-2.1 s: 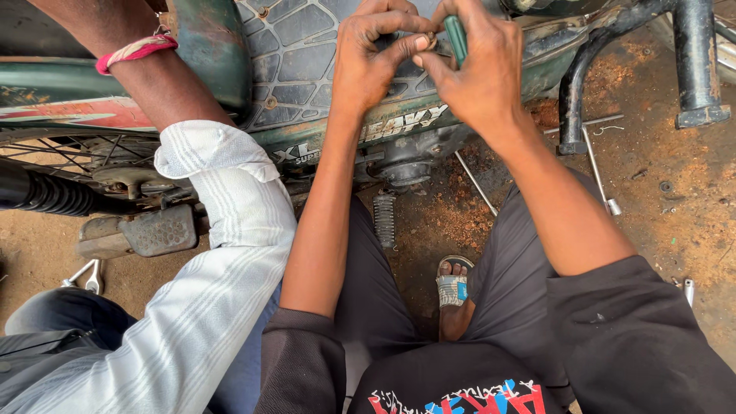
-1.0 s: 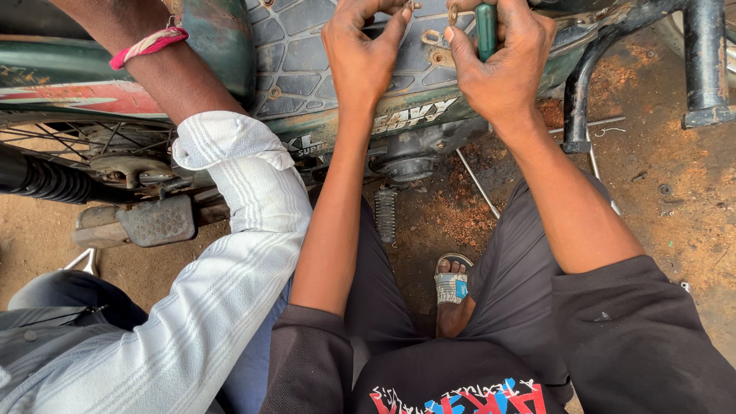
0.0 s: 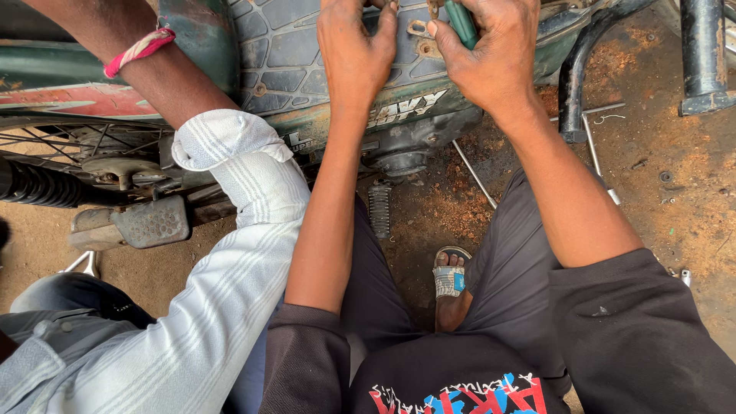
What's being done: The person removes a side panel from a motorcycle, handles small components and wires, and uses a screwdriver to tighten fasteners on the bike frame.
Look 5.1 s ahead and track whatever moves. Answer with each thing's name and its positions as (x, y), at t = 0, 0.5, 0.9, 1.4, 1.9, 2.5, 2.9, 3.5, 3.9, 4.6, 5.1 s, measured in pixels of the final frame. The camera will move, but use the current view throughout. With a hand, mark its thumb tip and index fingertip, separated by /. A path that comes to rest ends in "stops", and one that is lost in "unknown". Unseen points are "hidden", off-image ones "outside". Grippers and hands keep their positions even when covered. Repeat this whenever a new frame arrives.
green-handled screwdriver: (462, 26) (463, 24) (462, 31) (465, 36) (468, 38) (504, 13) (499, 15) (500, 20) (496, 21) (495, 13) (496, 14)
rusty screw with washer: (434, 10) (434, 8) (421, 17) (426, 25) (433, 20) hidden hidden hidden hidden hidden (428, 50)
left hand: (391, 3)/(381, 2) outside (413, 20)/outside (423, 34)/(419, 19) (433, 32)/(413, 4) (432, 34)/(431, 20) (425, 19)/(423, 16) (419, 32)/(414, 19) (426, 45)/(425, 28) (440, 53)/(438, 40) (421, 49)/(415, 45)
right hand: (438, 29)/(443, 7) (436, 27)/(442, 6) (427, 26)/(433, 3) (429, 28)/(436, 17) (441, 29)/(439, 16) (485, 4)/outside (479, 8)/outside (479, 12)/(476, 1) (474, 13)/(468, 11) (470, 4)/(471, 16) (484, 10)/(477, 5)

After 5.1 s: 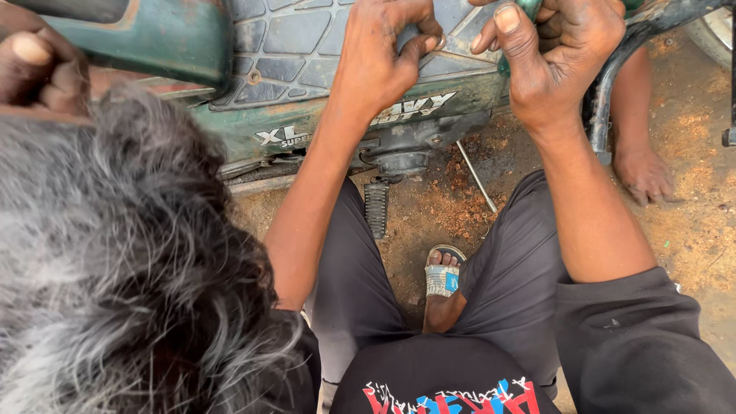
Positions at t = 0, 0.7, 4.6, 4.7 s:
green-handled screwdriver: (523, 12) (469, 4) hidden hidden
left hand: (433, 42)/(426, 36) (439, 60)/(442, 32) (467, 3)/outside outside
right hand: (511, 7)/outside outside unknown

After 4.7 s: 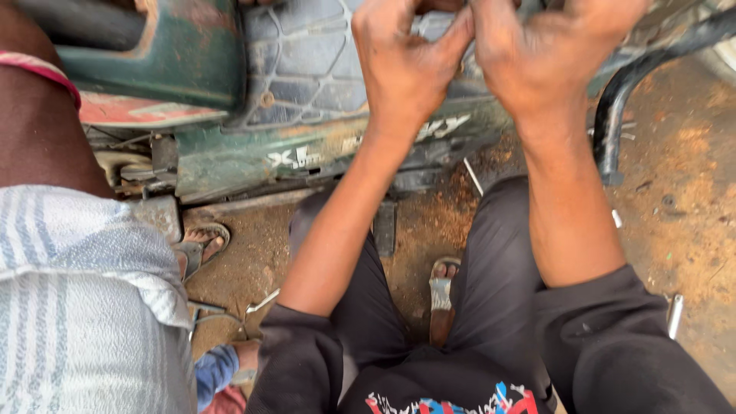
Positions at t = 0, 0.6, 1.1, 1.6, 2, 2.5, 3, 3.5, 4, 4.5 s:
green-handled screwdriver: hidden hidden (484, 22) (474, 27) (477, 29) (479, 32) (485, 14) (490, 17) outside (489, 13)
left hand: (472, 9)/outside (467, 20)/(473, 0) (473, 18)/(469, 24) (442, 42)/(440, 28) (439, 38)/(436, 17) (449, 47)/(442, 25) (449, 40)/(447, 19) outside (468, 37)/outside (476, 38)/(490, 8)

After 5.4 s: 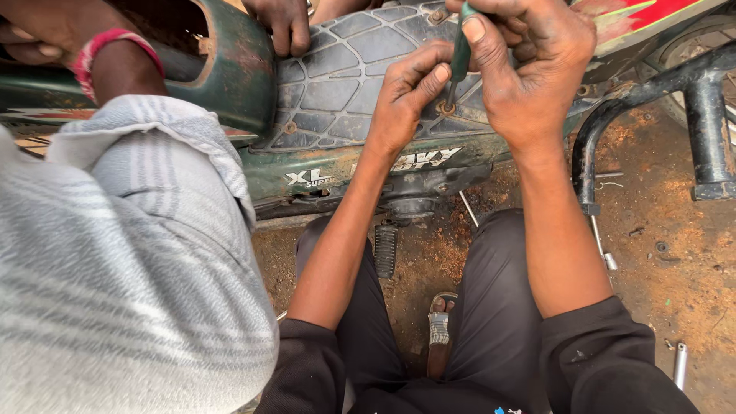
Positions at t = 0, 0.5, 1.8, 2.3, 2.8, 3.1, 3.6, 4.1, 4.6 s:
green-handled screwdriver: (461, 55) (455, 65) (450, 69) (448, 64) (431, 66) (449, 82) (455, 31) (435, 55) (429, 55)
rusty screw with washer: (446, 107) (446, 107) (446, 107) (445, 110) (446, 111) (441, 100) (434, 90) (448, 95) hidden
left hand: (450, 71)/(465, 65) (460, 87)/(455, 67) (435, 109)/(435, 101) (439, 117)/(437, 104) (439, 116)/(436, 102) (433, 113)/(433, 100) (435, 114)/(436, 88) (454, 100)/(450, 92) (448, 104)/(447, 93)
right hand: (474, 16)/(474, 3) (457, 9)/(477, 31) (447, 17)/(475, 21) (435, 15)/(461, 0) (429, 9)/(408, 40) (466, 12)/(464, 53) (465, 3)/(450, 27) (431, 12)/(417, 15) (424, 45)/(420, 22)

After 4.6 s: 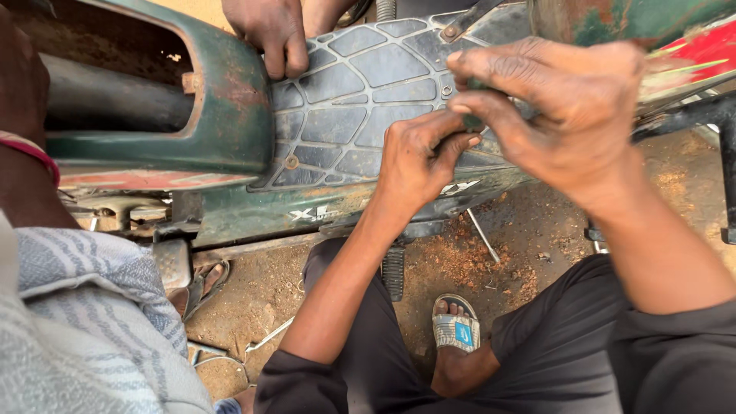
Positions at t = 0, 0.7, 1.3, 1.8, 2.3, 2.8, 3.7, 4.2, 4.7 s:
green-handled screwdriver: (474, 103) (491, 115) (493, 125) (515, 113) (532, 72) hidden hidden hidden hidden
rusty screw with washer: hidden hidden hidden hidden (476, 144) hidden hidden hidden (458, 137)
left hand: (476, 135)/(474, 122) (478, 138)/(471, 128) (466, 144)/(468, 132) (481, 147)/(473, 135) (457, 125)/(468, 85) (554, 65)/(542, 56) (482, 55)/(482, 85) (478, 78)/(487, 111) (445, 137)/(448, 124)
right hand: (466, 90)/(467, 67) (499, 90)/(485, 71) (507, 69)/(527, 63) (551, 108)/(494, 101) (522, 88)/(506, 59) (498, 110)/(499, 111) (624, 132)/(589, 118) unknown

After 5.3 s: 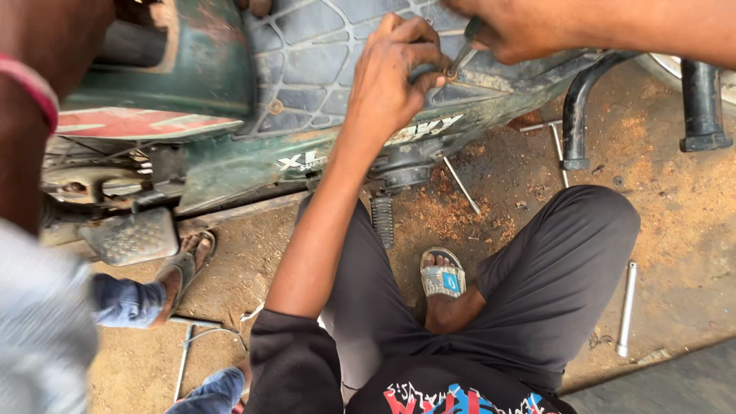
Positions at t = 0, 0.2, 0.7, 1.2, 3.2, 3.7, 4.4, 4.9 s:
green-handled screwdriver: (469, 34) (462, 41) (459, 22) (453, 33) (465, 28) (544, 155) (412, 223) (435, 229)
rusty screw with washer: (450, 75) (447, 73) (443, 74) (442, 63) (440, 60) (434, 57) (440, 42) (492, 132)
left hand: (447, 81)/(448, 63) (445, 82)/(447, 63) (448, 87)/(442, 61) (444, 80)/(441, 65) (436, 75)/(443, 45) (438, 70)/(433, 50) (434, 46)/(433, 36) (484, 142)/(488, 124)
right hand: (473, 36)/(457, 17) (475, 37)/(444, 26) (461, 32)/(434, 1) (479, 30)/(460, 6) (521, 34)/(558, 29) (632, 135)/(601, 165) (419, 190)/(426, 201) (446, 193)/(441, 187)

